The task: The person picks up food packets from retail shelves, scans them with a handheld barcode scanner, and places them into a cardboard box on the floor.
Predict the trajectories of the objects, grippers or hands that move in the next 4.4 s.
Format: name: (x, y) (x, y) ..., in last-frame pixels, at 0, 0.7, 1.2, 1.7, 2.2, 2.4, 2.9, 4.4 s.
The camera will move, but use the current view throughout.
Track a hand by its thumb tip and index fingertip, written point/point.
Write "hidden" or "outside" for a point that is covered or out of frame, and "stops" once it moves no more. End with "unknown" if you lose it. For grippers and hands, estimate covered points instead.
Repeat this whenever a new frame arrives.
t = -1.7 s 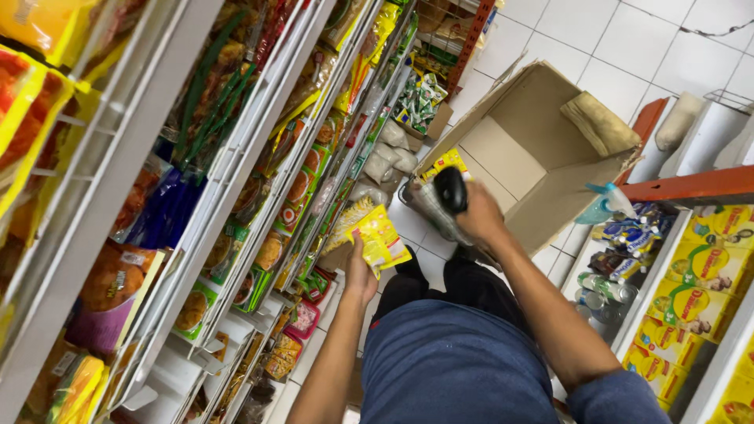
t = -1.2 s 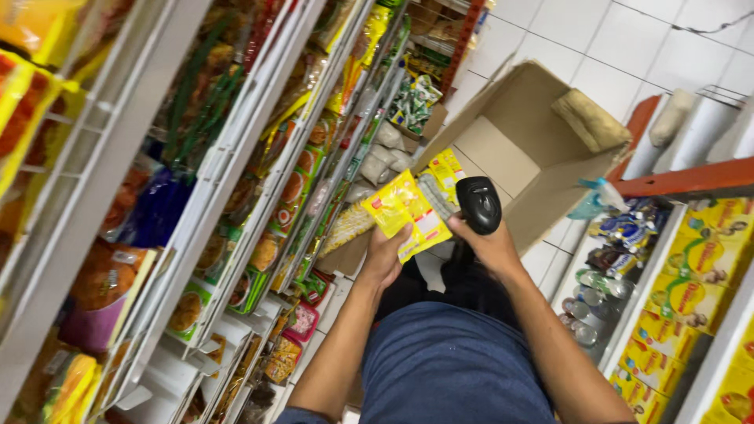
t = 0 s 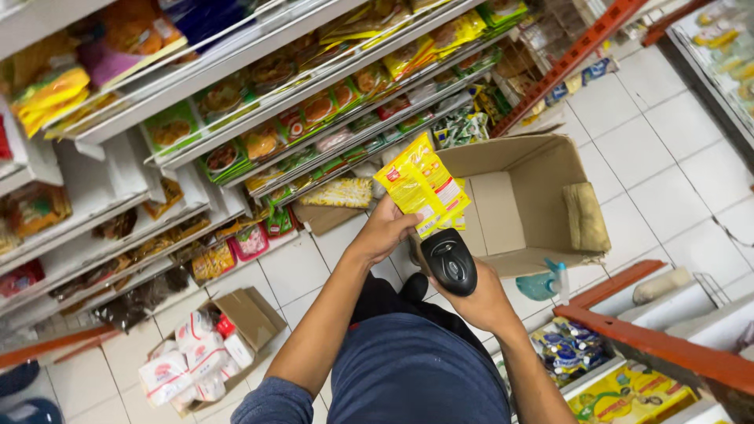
black handheld barcode scanner: (449, 261) (387, 247) (309, 209) (241, 168) (194, 160) (186, 156) (211, 50) outside
orange-yellow Sasa seasoning packet: (423, 185) (345, 188) (255, 170) (172, 166) (106, 145) (85, 121) outside outside
left hand: (423, 218)/(422, 190) (348, 219)/(346, 188) (216, 225)/(205, 159) (91, 179)/(100, 165) outside/(17, 154) outside outside outside
right hand: (432, 282)/(438, 266) (361, 261)/(377, 241) (274, 219)/(285, 191) (204, 194)/(218, 168) (153, 174)/(163, 153) (141, 172)/(147, 150) (159, 65)/(166, 42) outside

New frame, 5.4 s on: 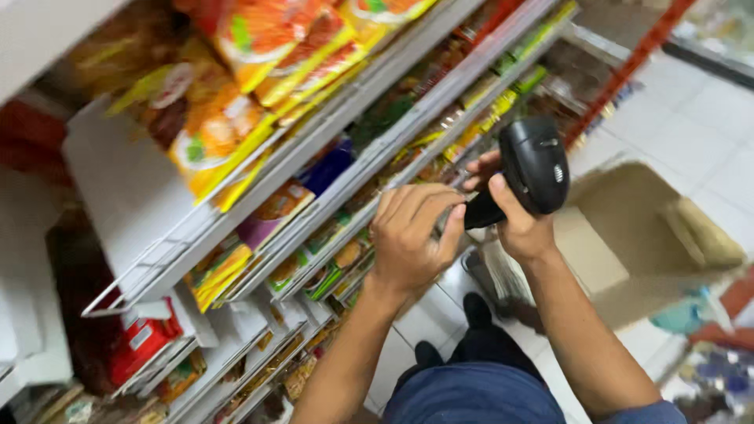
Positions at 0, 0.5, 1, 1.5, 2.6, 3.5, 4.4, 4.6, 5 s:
black handheld barcode scanner: (533, 167) (604, 289) (542, 251) (509, 266) (509, 244) (609, 242) (531, 259) (562, 263) (524, 277)
green and white checkered cloth: (504, 271) (504, 271) (504, 271) (504, 271) (504, 271) (560, 252) (504, 267) (521, 267) (509, 285)
yellow Sasa seasoning packet: hidden hidden hidden hidden hidden hidden (452, 259) (460, 254) (480, 267)
left hand: (460, 207)/(457, 199) (527, 287)/(532, 277) (535, 256)/(520, 252) (537, 246)/(520, 246) (545, 228)/(552, 209) (553, 230)/(560, 219) (445, 257)/(447, 253) (454, 255)/(458, 251) (479, 278)/(492, 266)
right hand: (492, 179)/(488, 160) (586, 287)/(578, 288) (531, 256)/(528, 259) (509, 275)/(509, 266) (501, 253)/(502, 239) (590, 257)/(583, 236) (519, 277)/(529, 264) (533, 277)/(542, 259) (499, 288)/(510, 279)

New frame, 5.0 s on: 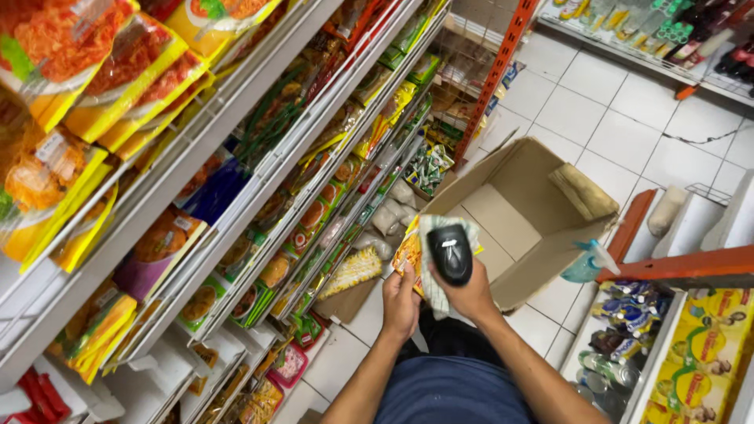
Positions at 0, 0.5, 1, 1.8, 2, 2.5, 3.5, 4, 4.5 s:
black handheld barcode scanner: (450, 254) (467, 285) (481, 310) (499, 254) (498, 239) (476, 217) (482, 223) (473, 251) (468, 222)
green and white checkered cloth: (438, 265) (445, 305) (449, 322) (467, 283) (475, 275) (458, 252) (437, 229) stops
yellow Sasa seasoning packet: (409, 253) (407, 279) (431, 303) (441, 248) (440, 251) (410, 278) (424, 261) (423, 260) (427, 268)
left hand: (409, 264)/(421, 250) (387, 287)/(400, 272) (431, 278)/(428, 265) (452, 254)/(458, 244) (454, 255)/(459, 244) (406, 278)/(409, 264) (411, 269)/(419, 255) (431, 268)/(425, 258) (441, 285)/(439, 273)
right hand: (429, 270)/(438, 259) (447, 303)/(457, 288) (455, 329)/(461, 299) (479, 272)/(484, 256) (482, 256)/(486, 240) (466, 236)/(464, 220) (477, 245)/(479, 244) (469, 280)/(465, 271) (469, 237)/(455, 236)

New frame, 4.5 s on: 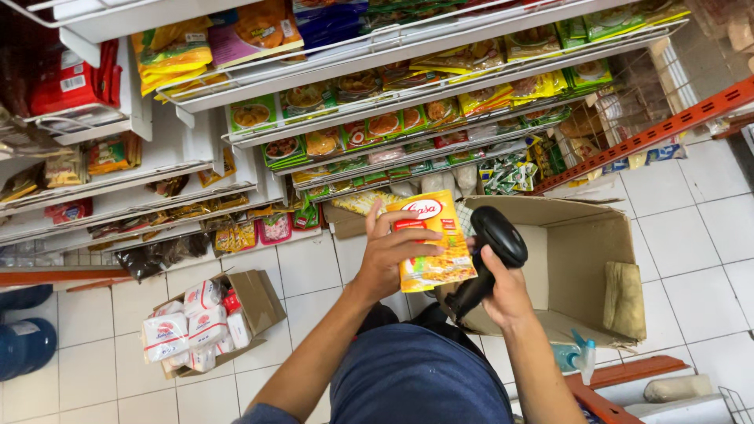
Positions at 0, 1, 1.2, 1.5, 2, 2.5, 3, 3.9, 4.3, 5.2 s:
black handheld barcode scanner: (497, 239) (386, 127) (320, 62) outside outside outside (369, 86) (494, 272) (458, 261) (457, 258)
yellow Sasa seasoning packet: (430, 240) (275, 113) (188, 22) outside outside stops
left hand: (428, 258)/(437, 248) (232, 149)/(178, 83) (120, 78)/(37, 8) outside outside outside (255, 71)/(247, 56) (480, 271)/(465, 260) (489, 262)/(475, 256) (498, 255)/(485, 252)
right hand: (485, 250)/(475, 240) (338, 148)/(353, 124) (263, 96)/(280, 67) (172, 32)/outside (138, 10)/outside (164, 22)/outside (324, 89)/(325, 63) (481, 278)/(484, 283) (449, 267)/(450, 256) (447, 264)/(445, 259)

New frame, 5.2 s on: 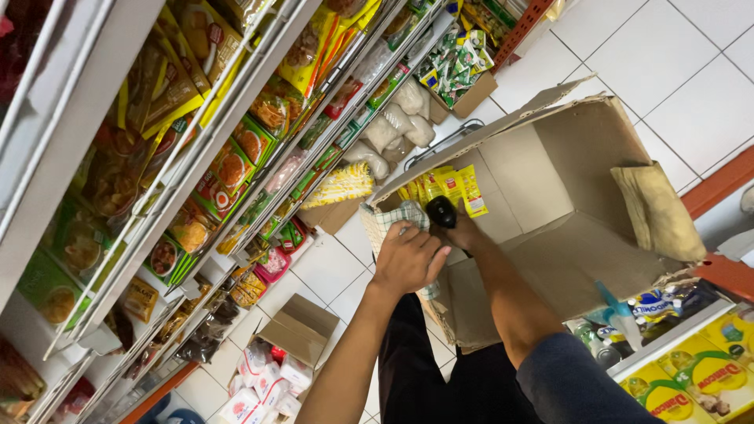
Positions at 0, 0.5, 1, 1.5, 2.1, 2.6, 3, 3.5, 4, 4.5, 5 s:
black handheld barcode scanner: (441, 212) (479, 201) (527, 248) (481, 279) (427, 292) (340, 317) outside (269, 352) outside outside outside
yellow Sasa seasoning packet: hidden hidden (446, 238) (401, 254) (362, 257) (307, 265) (237, 331) (269, 314) (237, 297) (242, 305) (160, 356)
left hand: (448, 248)/(433, 251) (446, 247)/(440, 247) (436, 264)/(443, 247) (360, 289)/(382, 277) (310, 310)/(328, 296) (240, 338)/(256, 312) (138, 414)/(178, 358) (224, 396)/(233, 356) (199, 375)/(199, 350) (199, 386)/(205, 359) outside
right hand: (434, 227)/(430, 219) (467, 215)/(467, 216) (510, 272)/(489, 253) (441, 302)/(450, 279) (390, 320)/(401, 286) (309, 344)/(307, 307) outside (256, 381)/(258, 358) outside outside outside

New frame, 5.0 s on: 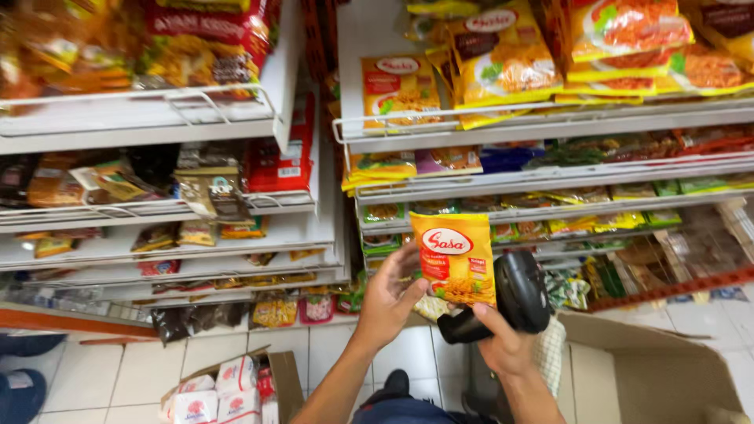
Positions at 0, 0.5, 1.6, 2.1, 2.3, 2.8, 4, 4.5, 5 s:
black handheld barcode scanner: (520, 293) (514, 223) (486, 132) (468, 131) (472, 125) (618, 221) (548, 356) (547, 362) (608, 392)
yellow Sasa seasoning packet: (455, 258) (426, 165) (411, 84) (409, 82) (409, 82) (409, 82) hidden hidden hidden
left hand: (428, 282)/(422, 250) (392, 206)/(379, 183) (402, 126)/(394, 103) (421, 129)/(397, 107) (430, 131)/(407, 99) (553, 227)/(557, 213) (598, 376)/(577, 366) (593, 367)/(581, 362) (574, 348)/(557, 318)
right hand: (477, 312)/(480, 276) (457, 229)/(479, 211) (449, 149)/(467, 134) (442, 146)/(458, 129) (443, 145)/(456, 126) (566, 220)/(576, 199) (533, 357)/(534, 363) (529, 365)/(533, 367) (588, 395)/(587, 391)

